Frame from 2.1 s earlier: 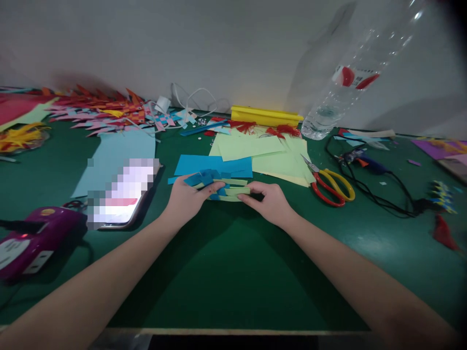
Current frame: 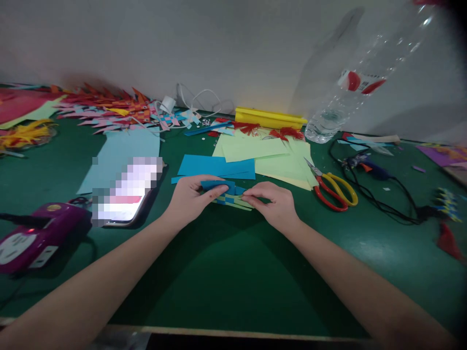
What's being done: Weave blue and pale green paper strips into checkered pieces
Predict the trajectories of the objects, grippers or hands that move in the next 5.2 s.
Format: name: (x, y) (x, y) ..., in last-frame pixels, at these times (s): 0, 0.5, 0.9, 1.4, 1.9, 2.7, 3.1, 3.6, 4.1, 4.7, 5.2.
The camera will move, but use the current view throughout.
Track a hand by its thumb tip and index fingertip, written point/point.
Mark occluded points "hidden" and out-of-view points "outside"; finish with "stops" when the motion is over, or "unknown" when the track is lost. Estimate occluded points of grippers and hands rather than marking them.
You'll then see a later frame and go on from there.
blue and pale green woven paper piece: (230, 194) (232, 197) (231, 197) (232, 199) (231, 198) (237, 184) (239, 185) (241, 189) (237, 185) (236, 185) (243, 195)
left hand: (227, 186)/(226, 185) (230, 189)/(231, 188) (234, 198)/(229, 196) (234, 197)/(232, 197) (232, 194)/(229, 195) (229, 187)/(217, 197) (232, 190)/(226, 200) (235, 198)/(232, 201) (231, 192)/(221, 200) (230, 192)/(224, 200) (234, 197)/(231, 197)
right hand: (246, 199)/(241, 198) (239, 207)/(239, 195) (241, 203)/(241, 205) (242, 204)/(237, 202) (240, 204)/(236, 203) (253, 187)/(250, 187) (251, 188)/(253, 192) (249, 192)/(251, 193) (251, 189)/(249, 187) (249, 192)/(251, 184) (246, 195)/(247, 189)

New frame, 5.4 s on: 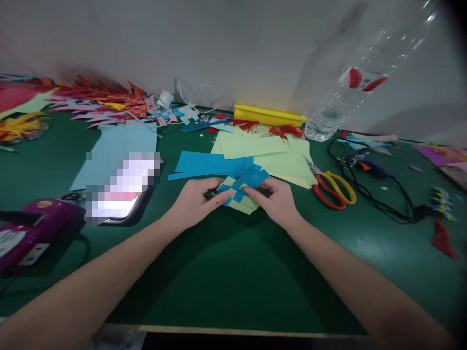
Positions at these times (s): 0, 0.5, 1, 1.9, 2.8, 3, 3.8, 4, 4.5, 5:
blue and pale green woven paper piece: (242, 188) (236, 193) (236, 193) (233, 190) (230, 194) (236, 196) stops
left hand: (232, 193)/(223, 198) (227, 183)/(227, 188) (227, 184)/(227, 186) (226, 181)/(223, 187) (230, 189)/(218, 201) (232, 194)/(229, 200) (233, 191)/(233, 193) (232, 192)/(234, 192) (233, 193)/(234, 191) (232, 192)/(231, 193)
right hand: (245, 190)/(245, 190) (241, 195)/(244, 197) (245, 189)/(254, 201) (241, 193)/(248, 199) (240, 197)/(242, 194) (241, 194)/(244, 190) (242, 195)/(242, 195) (242, 194)/(245, 193) (243, 196)/(245, 194) (252, 185)/(249, 183)

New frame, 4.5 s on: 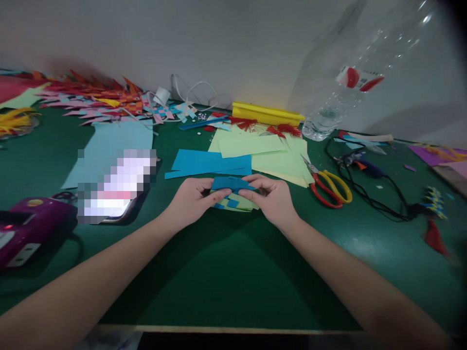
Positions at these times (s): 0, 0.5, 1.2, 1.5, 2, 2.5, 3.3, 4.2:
blue and pale green woven paper piece: (233, 193) (233, 193) (231, 190) (233, 191) (232, 193) (231, 194) (220, 187) (225, 187)
left hand: (230, 192)/(232, 190) (229, 191)/(228, 191) (227, 186)/(227, 188) (228, 189)/(228, 190) (231, 194)/(226, 196) (232, 196)/(230, 195) (225, 185)/(213, 195) (228, 187)/(218, 197)
right hand: (240, 194)/(242, 193) (249, 183)/(246, 181) (250, 185)/(251, 175) (243, 189)/(246, 191) (242, 191)/(241, 192) (239, 195)/(234, 195) stops

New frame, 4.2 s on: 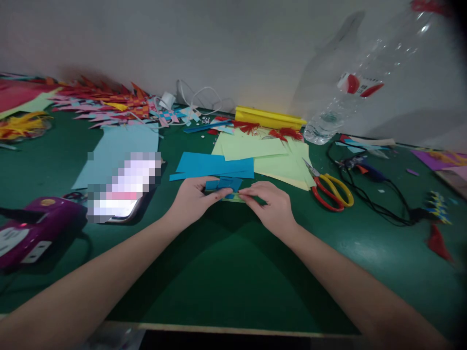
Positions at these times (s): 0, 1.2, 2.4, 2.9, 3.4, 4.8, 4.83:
blue and pale green woven paper piece: (228, 190) (231, 193) (239, 183) (246, 194) (250, 188) (254, 196) (254, 196)
left hand: (232, 190)/(222, 199) (234, 194)/(227, 195) (232, 190)/(229, 186) (236, 192)/(234, 178) (224, 177)/(229, 172) (228, 185)/(234, 180) (229, 185)/(235, 180)
right hand: (244, 197)/(237, 195) (237, 201)/(236, 203) (244, 190)/(243, 188) (248, 188)/(248, 184) (254, 182)/(253, 174) stops

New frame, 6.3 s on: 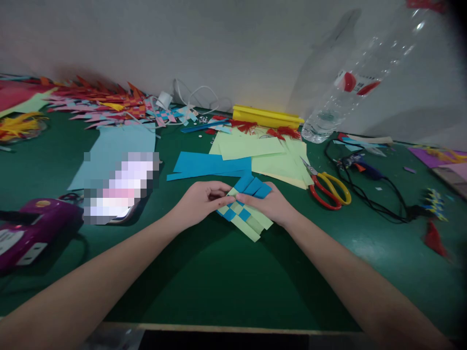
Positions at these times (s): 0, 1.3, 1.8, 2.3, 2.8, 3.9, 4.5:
blue and pale green woven paper piece: (244, 207) (243, 210) (237, 208) (234, 207) (233, 203) (231, 190) (230, 190)
left hand: (236, 200)/(236, 197) (238, 200)/(233, 207) (234, 198)/(233, 192) (229, 194)/(229, 187) (225, 186)/(226, 183) (232, 188)/(234, 187) (230, 187)/(232, 185)
right hand: (238, 197)/(242, 202) (246, 183)/(246, 181) (242, 187)/(240, 187) (243, 185)/(244, 190) (248, 179)/(245, 184) (255, 176)/(252, 179) (254, 178)/(257, 183)

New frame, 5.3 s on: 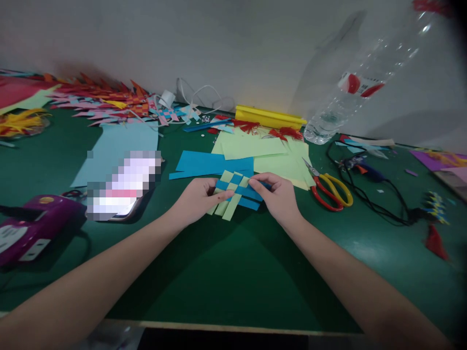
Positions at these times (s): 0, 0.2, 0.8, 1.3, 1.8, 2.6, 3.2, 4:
blue and pale green woven paper piece: (234, 192) (240, 181) (243, 180) (244, 182) (235, 188) (228, 209) stops
left hand: (235, 193)/(227, 200) (234, 194)/(229, 198) (235, 197)/(229, 201) (237, 201)/(231, 199) (228, 182)/(235, 168) (236, 193)/(230, 194) (232, 189)/(230, 189) (230, 188)/(227, 192)
right hand: (251, 182)/(249, 182) (261, 174)/(259, 174) (266, 171)/(263, 171) (266, 171)/(263, 172) (256, 177)/(254, 176) (241, 193)/(242, 194) (245, 188)/(245, 188) (245, 189)/(244, 191)

